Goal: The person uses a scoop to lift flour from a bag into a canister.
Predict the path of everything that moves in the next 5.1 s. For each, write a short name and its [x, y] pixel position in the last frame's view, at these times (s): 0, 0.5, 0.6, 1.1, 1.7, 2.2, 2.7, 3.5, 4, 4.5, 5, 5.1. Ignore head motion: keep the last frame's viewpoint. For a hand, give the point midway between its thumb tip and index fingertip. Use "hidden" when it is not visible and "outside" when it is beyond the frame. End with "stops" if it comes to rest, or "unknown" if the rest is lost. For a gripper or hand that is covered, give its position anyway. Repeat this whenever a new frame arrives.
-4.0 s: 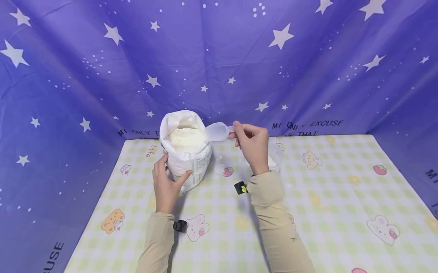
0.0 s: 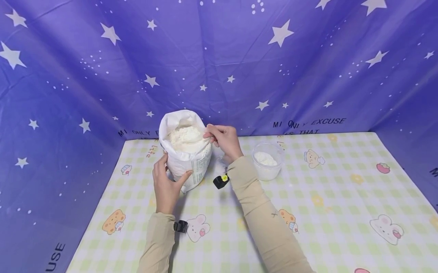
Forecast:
translucent plastic scoop: [196, 136] [196, 136] [197, 136] [201, 136] [212, 136] [227, 135] [241, 134] [257, 137] [270, 137] [280, 141] [286, 144] [286, 145]
right hand: [211, 129] [217, 128] [218, 129] [224, 130] [237, 131] [253, 132] [270, 133] [287, 137] [301, 137] [311, 139] [316, 140] [316, 141]

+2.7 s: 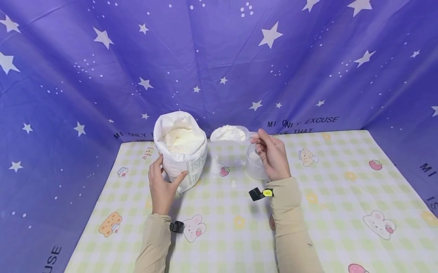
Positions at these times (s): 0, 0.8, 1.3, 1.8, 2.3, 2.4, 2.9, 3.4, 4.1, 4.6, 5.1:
translucent plastic scoop: [235, 134] [250, 137] [263, 136] [273, 140] [279, 143] [280, 144] [280, 148] [277, 150] [278, 146] [269, 140] [253, 130]
right hand: [262, 133] [280, 137] [293, 136] [303, 137] [308, 139] [308, 139] [305, 139] [299, 139] [299, 138] [291, 135] [273, 124]

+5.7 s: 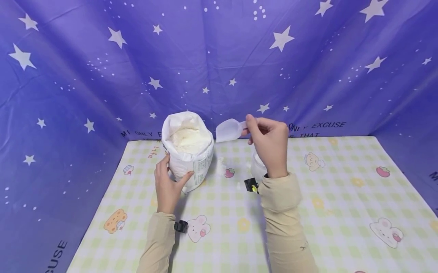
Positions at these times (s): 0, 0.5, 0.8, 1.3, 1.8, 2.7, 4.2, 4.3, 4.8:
translucent plastic scoop: [232, 130] [215, 131] [211, 133] [207, 135] [203, 137] [194, 142] [201, 139] [203, 139] [215, 138]
right hand: [251, 121] [229, 122] [223, 124] [218, 127] [212, 132] [203, 136] [223, 133] [225, 132] [240, 134]

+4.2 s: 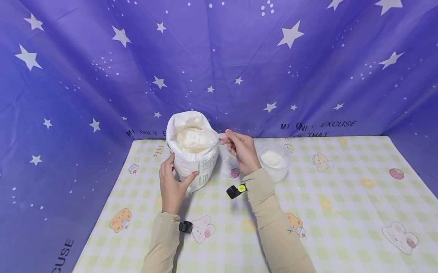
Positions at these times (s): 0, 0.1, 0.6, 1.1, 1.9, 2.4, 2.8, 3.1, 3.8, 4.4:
translucent plastic scoop: [206, 139] [208, 139] [221, 138] [239, 137] [265, 140] [276, 141] [283, 144] [288, 146] [292, 152] [291, 154]
right hand: [229, 133] [231, 132] [246, 134] [266, 136] [294, 141] [306, 143] [313, 144] [320, 145] [323, 148] [314, 148]

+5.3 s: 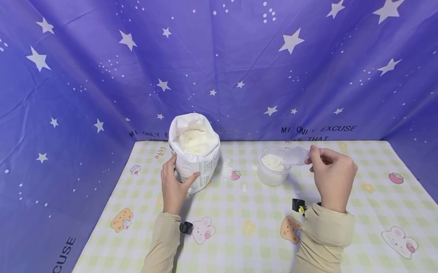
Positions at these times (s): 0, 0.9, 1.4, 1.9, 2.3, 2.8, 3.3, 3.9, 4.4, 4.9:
translucent plastic scoop: [295, 156] [267, 138] [242, 132] [221, 136] [213, 139] [205, 142] [197, 145] stops
right hand: [318, 152] [291, 133] [262, 126] [237, 128] [226, 132] [217, 138] [204, 142] stops

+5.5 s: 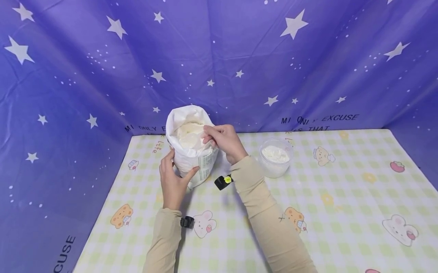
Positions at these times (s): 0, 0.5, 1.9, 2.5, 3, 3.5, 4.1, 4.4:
translucent plastic scoop: [197, 140] [201, 136] [221, 130] [249, 131] [277, 132] [292, 138] [295, 143] [293, 147]
right hand: [208, 132] [217, 128] [248, 123] [281, 125] [309, 129] [325, 133] [326, 132] [321, 134]

